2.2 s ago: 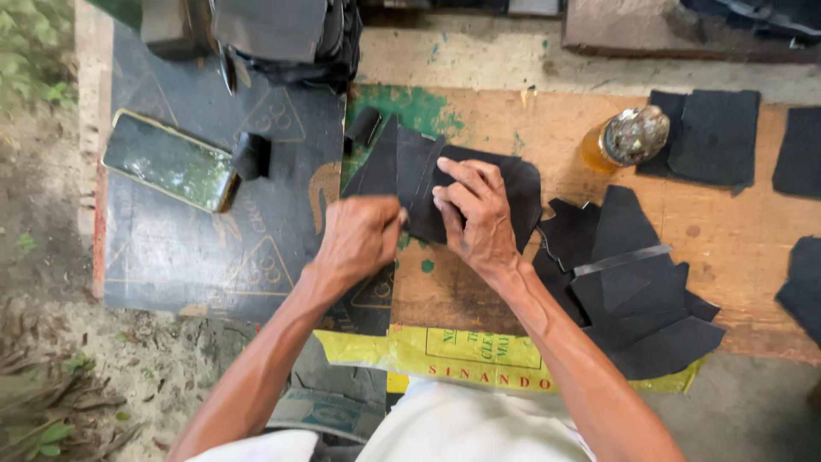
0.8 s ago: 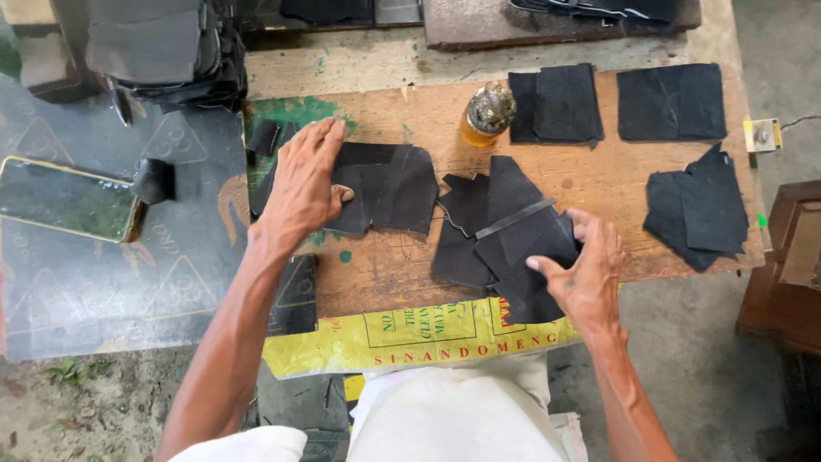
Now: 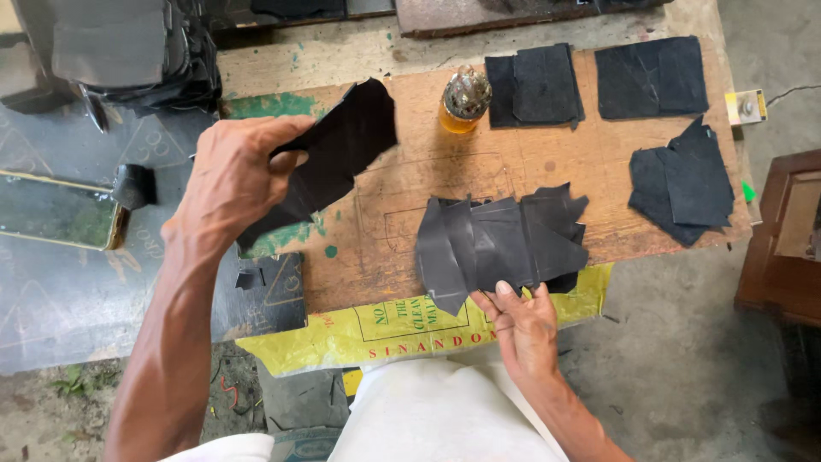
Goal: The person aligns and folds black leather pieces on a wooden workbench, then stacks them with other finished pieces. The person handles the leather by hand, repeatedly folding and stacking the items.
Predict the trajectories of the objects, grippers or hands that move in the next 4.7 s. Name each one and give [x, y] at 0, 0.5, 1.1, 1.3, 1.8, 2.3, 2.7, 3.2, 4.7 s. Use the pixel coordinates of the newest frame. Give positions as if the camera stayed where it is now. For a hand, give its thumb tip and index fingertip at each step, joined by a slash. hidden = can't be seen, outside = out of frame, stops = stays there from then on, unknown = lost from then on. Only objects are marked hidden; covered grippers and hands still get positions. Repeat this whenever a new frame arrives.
long black patchwork leather sheet: [321, 164] [532, 225] [514, 262] [527, 276] outside [101, 17] stops
jagged black patchwork leather sheet: [494, 246] [476, 284] hidden hidden hidden hidden hidden hidden hidden
square black leather piece: hidden hidden hidden outside outside outside outside [390, 206] [403, 194]
left hand: [303, 152]/[310, 125] [468, 217]/[495, 181] [496, 260]/[505, 219] [495, 259]/[512, 226] outside outside outside [386, 148]/[392, 102] [379, 228]/[403, 182]
right hand: [501, 290]/[508, 270] [506, 330]/[509, 307] [518, 289]/[516, 275] [534, 270]/[535, 250] [490, 240]/[498, 208] [473, 246]/[475, 227] [461, 252]/[460, 236] [479, 242]/[480, 234] [447, 223]/[446, 186]

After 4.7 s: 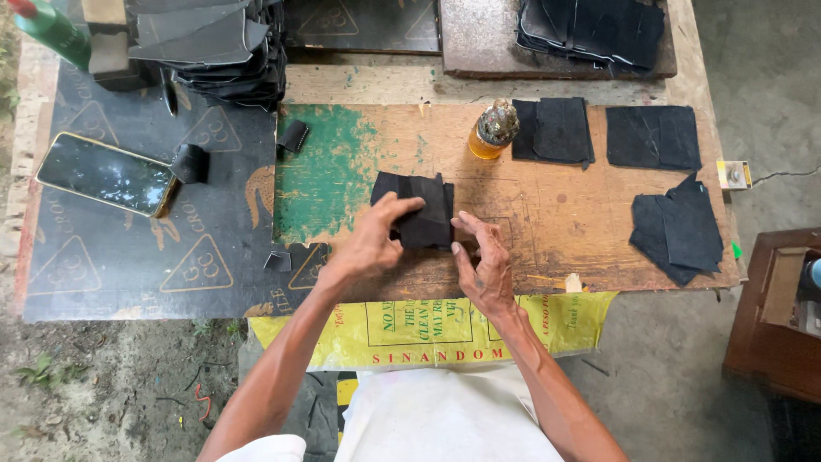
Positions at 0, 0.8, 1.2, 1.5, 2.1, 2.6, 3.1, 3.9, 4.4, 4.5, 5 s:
square black leather piece: [421, 213] [430, 232] [428, 247] [435, 263] [418, 236] [426, 236] [434, 248] [432, 245] [415, 229] [426, 239] [441, 270]
narrow tapered black leather strip: [449, 216] [463, 225] [458, 236] [471, 258] [552, 195] [482, 241] [474, 247] [475, 245] [491, 263] [482, 254] [458, 250]
left hand: [393, 243]/[421, 203] [418, 263]/[433, 238] [423, 237]/[422, 222] [439, 256]/[419, 207] [433, 247]/[418, 211] [442, 272]/[433, 235] [449, 278]/[443, 239] [439, 275]/[441, 239] [423, 251]/[420, 228] [431, 254]/[429, 235] [449, 279]/[452, 270]
right hand: [458, 245]/[462, 210] [478, 259]/[464, 223] [487, 246]/[481, 229] [471, 235]/[472, 204] [565, 226]/[585, 215] [485, 267]/[483, 240] [480, 275]/[476, 247] [482, 265]/[476, 247] [509, 269]/[507, 233] [496, 257]/[497, 217] [470, 251]/[485, 216]

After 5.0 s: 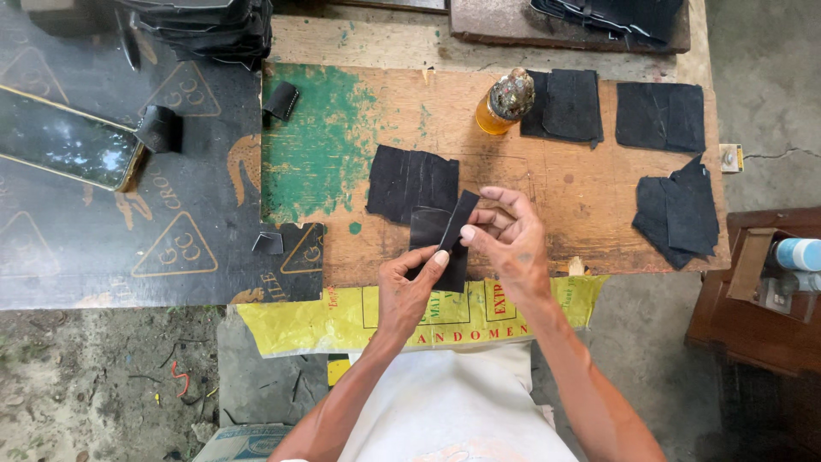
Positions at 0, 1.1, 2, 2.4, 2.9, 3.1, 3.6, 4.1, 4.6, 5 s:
square black leather piece: [436, 249] [427, 237] [427, 237] [426, 237] [425, 237] [426, 236] [425, 236] [428, 235] [447, 255] [504, 204]
narrow tapered black leather strip: [454, 228] [467, 241] [464, 242] [462, 242] [461, 241] [462, 241] [461, 241] [457, 251] [474, 282] [461, 252]
left hand: [443, 258]/[446, 249] [439, 268]/[432, 226] [434, 268]/[431, 225] [428, 262]/[429, 224] [430, 259]/[427, 222] [432, 265]/[427, 220] [431, 261]/[426, 220] [423, 258]/[408, 189] [442, 277]/[436, 209] [416, 211]/[406, 144]
right hand: [467, 231]/[483, 194] [467, 258]/[473, 216] [464, 260]/[471, 214] [465, 257]/[469, 214] [468, 255]/[470, 212] [462, 261]/[473, 207] [467, 259]/[468, 217] [484, 237]/[495, 195] [482, 259]/[487, 224] [514, 236]/[517, 230]

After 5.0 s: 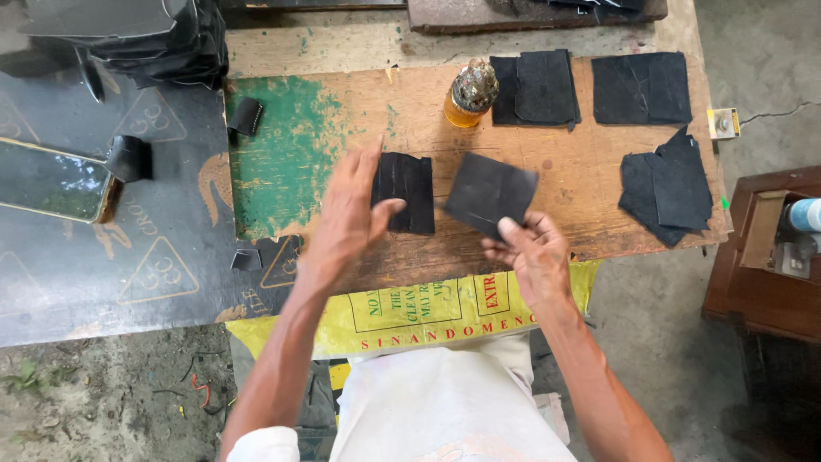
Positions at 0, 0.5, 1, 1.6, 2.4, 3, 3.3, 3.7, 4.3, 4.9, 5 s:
black leather panel with several seams: [398, 193] [348, 148] [355, 198] [372, 209] [370, 209] [355, 200] stops
square black leather piece: [491, 195] [465, 212] [464, 214] [459, 207] [458, 210] [457, 212] [457, 211] [458, 214] [474, 231] [474, 223] [480, 219]
narrow tapered black leather strip: [451, 247] [433, 213] [431, 211] [424, 206] [424, 210] [422, 211] [422, 208] [422, 211] [434, 230] [440, 218] [446, 212]
left hand: [401, 211]/[384, 144] [330, 191]/[338, 176] [350, 227]/[302, 183] [344, 208]/[328, 170] [340, 209]/[325, 172] [401, 246]/[399, 226] [425, 240]/[408, 225] [424, 241]/[412, 208] [433, 255]/[432, 230] [435, 262]/[442, 220] [426, 260]/[441, 219]
right hand: [505, 226]/[508, 220] [474, 262]/[464, 261] [471, 257]/[491, 202] [463, 253]/[467, 213] [460, 248]/[467, 217] [461, 252]/[464, 233] [444, 250]/[446, 232] [469, 243]/[496, 195] [503, 248]/[525, 219] [470, 262]/[469, 236] [473, 265]/[473, 237]

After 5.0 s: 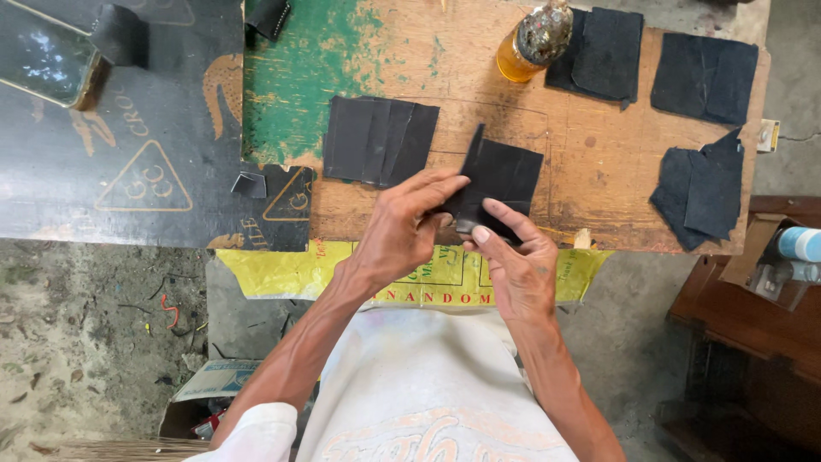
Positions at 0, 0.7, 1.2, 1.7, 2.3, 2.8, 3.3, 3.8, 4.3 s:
square black leather piece: [500, 187] [616, 213] [511, 188] [506, 189] stops
narrow tapered black leather strip: [467, 173] [407, 172] [464, 180] [460, 185] [461, 185] [459, 188] [457, 182] stops
left hand: [435, 220]/[462, 180] [399, 185]/[394, 152] [449, 218]/[458, 187] [446, 221]/[454, 191] [447, 221]/[456, 191] [438, 195]/[447, 182] [453, 222]/[455, 179] stops
right hand: [483, 234]/[487, 205] [599, 294]/[630, 262] [486, 224]/[497, 198] [481, 225]/[492, 199] [481, 226]/[491, 200] [490, 224]/[491, 203] [478, 228]/[492, 198] [474, 230]/[492, 198] [471, 230]/[489, 198]

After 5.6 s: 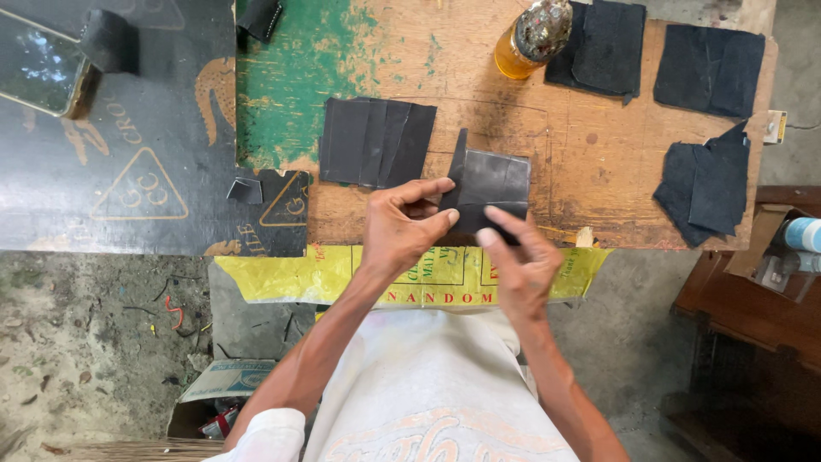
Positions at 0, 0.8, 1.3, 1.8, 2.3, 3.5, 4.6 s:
square black leather piece: [493, 196] [486, 206] [486, 207] [486, 207] [485, 207] [484, 211] [468, 218]
narrow tapered black leather strip: [454, 178] [439, 189] [440, 191] [440, 190] [440, 190] [440, 195] [428, 199]
left hand: [455, 215]/[450, 182] [437, 213]/[437, 173] [437, 215]/[437, 177] [434, 208]/[441, 175] [434, 208]/[437, 173] [434, 205]/[440, 172] [428, 203]/[432, 169]
right hand: [488, 230]/[494, 207] [458, 217]/[464, 192] [457, 217]/[464, 194] [457, 217]/[462, 194] [455, 216]/[460, 195] [454, 217]/[460, 193] [454, 199]/[455, 168]

